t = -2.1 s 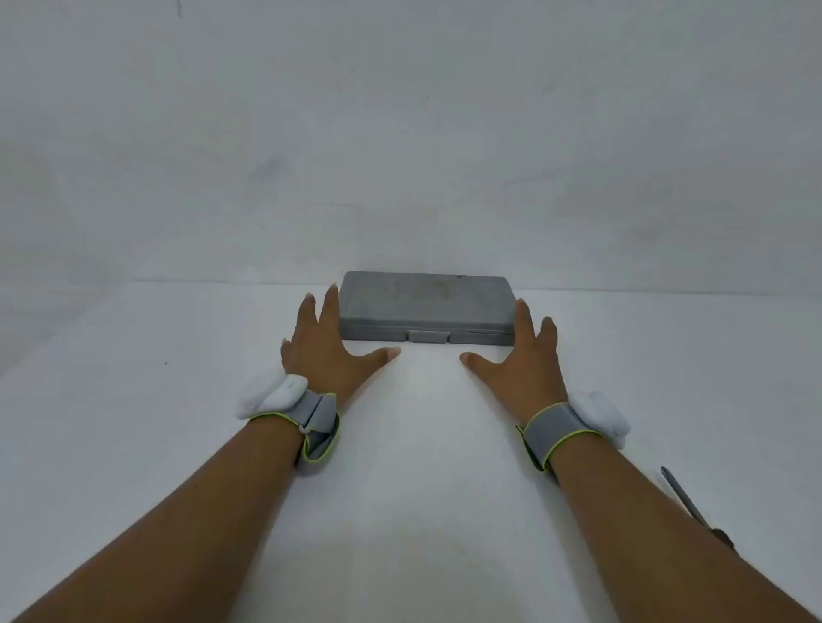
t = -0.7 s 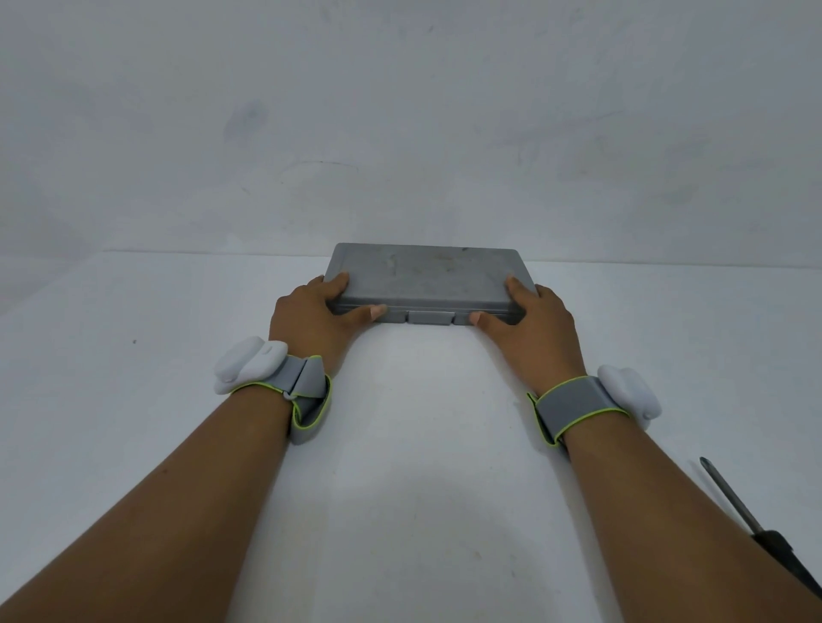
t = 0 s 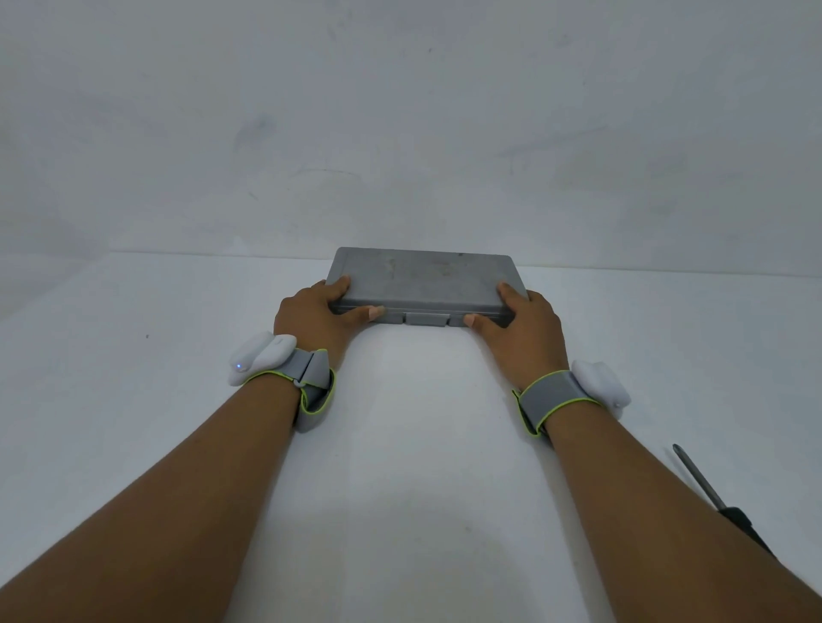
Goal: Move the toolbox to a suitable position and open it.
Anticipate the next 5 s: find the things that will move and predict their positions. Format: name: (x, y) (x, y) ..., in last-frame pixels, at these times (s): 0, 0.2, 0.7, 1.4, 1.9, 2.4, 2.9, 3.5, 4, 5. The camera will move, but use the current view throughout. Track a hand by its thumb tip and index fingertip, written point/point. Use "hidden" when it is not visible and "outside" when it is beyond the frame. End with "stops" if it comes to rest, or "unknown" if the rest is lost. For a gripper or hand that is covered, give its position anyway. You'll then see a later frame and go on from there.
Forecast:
gray plastic toolbox: (428, 285) (426, 286) (425, 313) (428, 383) (429, 463) (433, 512) (440, 537) (434, 548) (434, 541) (458, 507)
left hand: (379, 300)/(344, 271) (377, 303)/(344, 272) (370, 332)/(334, 296) (354, 415)/(310, 359) (339, 501)/(288, 422) (335, 564)/(281, 464) (348, 611)/(259, 477) (324, 605)/(235, 475) (325, 591)/(216, 460) (440, 563)/(456, 490)
right hand: (466, 309)/(501, 278) (467, 311)/(502, 281) (474, 341)/(507, 305) (489, 420)/(530, 366) (505, 509)/(551, 431) (523, 568)/(569, 471) (523, 590)/(577, 483) (551, 589)/(593, 491) (561, 575)/(607, 494) (543, 551)/(537, 474)

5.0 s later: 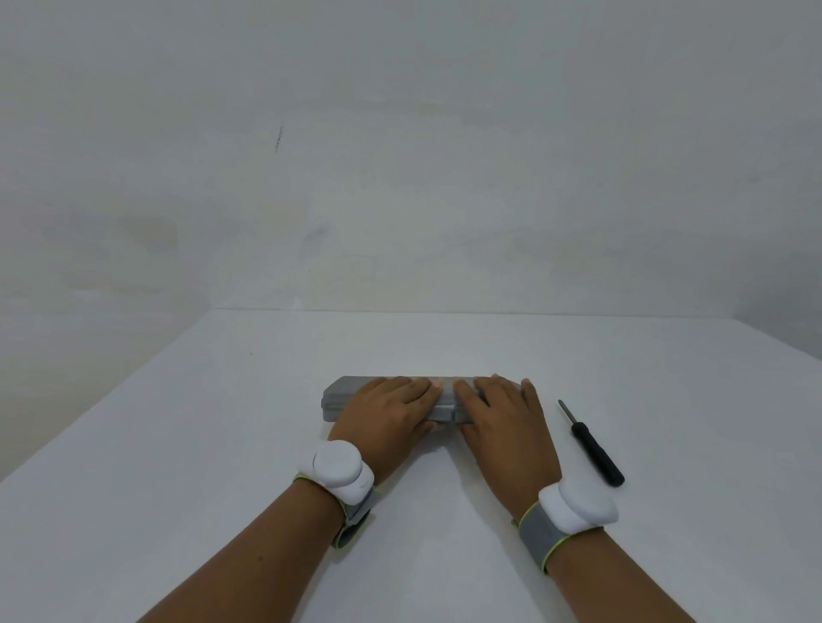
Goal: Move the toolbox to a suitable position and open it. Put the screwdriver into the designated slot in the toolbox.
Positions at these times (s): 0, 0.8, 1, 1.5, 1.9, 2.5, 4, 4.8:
left hand: (423, 433)/(429, 395) (421, 427)/(434, 398) (412, 421)/(426, 400) (413, 396)/(425, 383) (420, 368)/(421, 368) (424, 332)/(422, 336) (426, 336)/(423, 340) (423, 337)/(421, 344)
right hand: (472, 430)/(466, 390) (471, 430)/(463, 399) (476, 432)/(469, 397) (470, 454)/(490, 396) (462, 456)/(476, 460) (460, 435)/(463, 437) (583, 432)/(572, 432) (585, 436)/(575, 435)

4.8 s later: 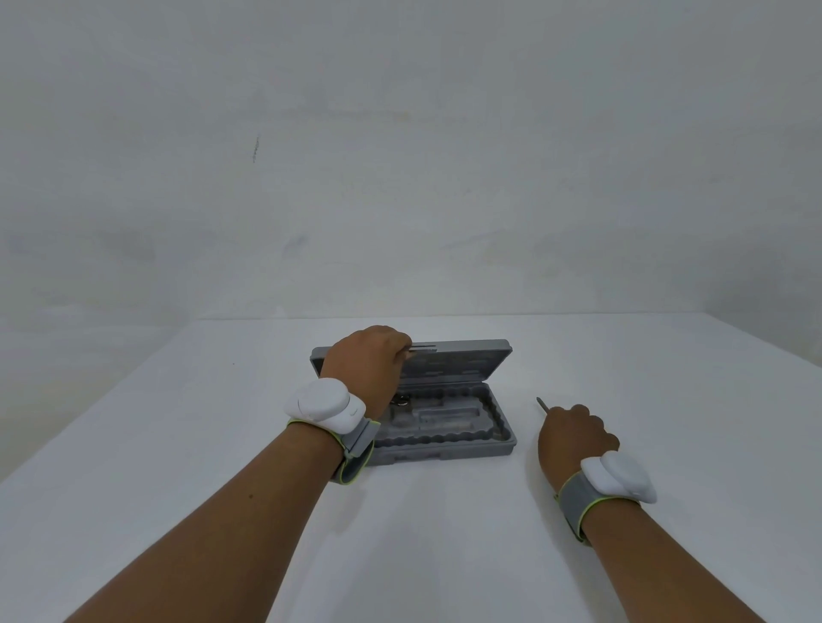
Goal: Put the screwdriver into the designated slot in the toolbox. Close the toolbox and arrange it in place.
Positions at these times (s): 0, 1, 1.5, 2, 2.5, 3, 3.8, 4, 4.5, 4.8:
black-handled screwdriver: (569, 437) (477, 400) hidden hidden hidden (424, 413) hidden hidden hidden hidden
left hand: (401, 340)/(400, 347) (402, 341)/(401, 347) (398, 347)/(400, 354) (397, 352)/(399, 357) (395, 354)/(400, 359) (402, 355)/(404, 357) (404, 411)/(400, 413) (406, 422)/(402, 424) (412, 438)/(409, 429) (411, 445)/(396, 425)
right hand: (562, 430)/(553, 429) (495, 399)/(473, 394) (432, 404)/(410, 396) (421, 409)/(398, 400) (414, 396)/(414, 403) (441, 368)/(433, 359) (433, 405)/(431, 412) (431, 416)/(429, 423) (422, 433)/(426, 432) (425, 443)/(430, 423)

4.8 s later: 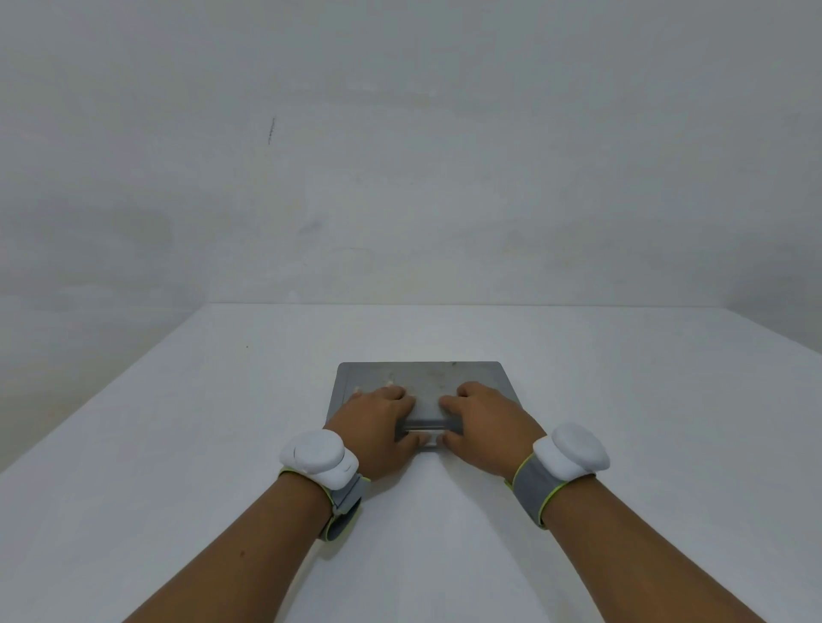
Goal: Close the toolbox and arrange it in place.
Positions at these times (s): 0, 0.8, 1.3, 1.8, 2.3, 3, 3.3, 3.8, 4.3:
gray plastic toolbox: (425, 403) (426, 401) (425, 400) (427, 401) (426, 401) (427, 364) (424, 342) (423, 318) (421, 312)
left hand: (424, 433)/(409, 413) (416, 433)/(415, 394) (417, 431)/(415, 397) (418, 432)/(411, 407) (406, 427)/(359, 380) (401, 379)/(373, 351) (400, 356)/(377, 333) (402, 329)/(381, 308) (399, 323)/(379, 304)
right hand: (439, 431)/(444, 412) (440, 425)/(441, 407) (440, 424)/(444, 410) (435, 424)/(448, 421) (445, 426)/(487, 387) (449, 377)/(479, 352) (448, 353)/(472, 334) (443, 327)/(465, 312) (442, 321)/(462, 305)

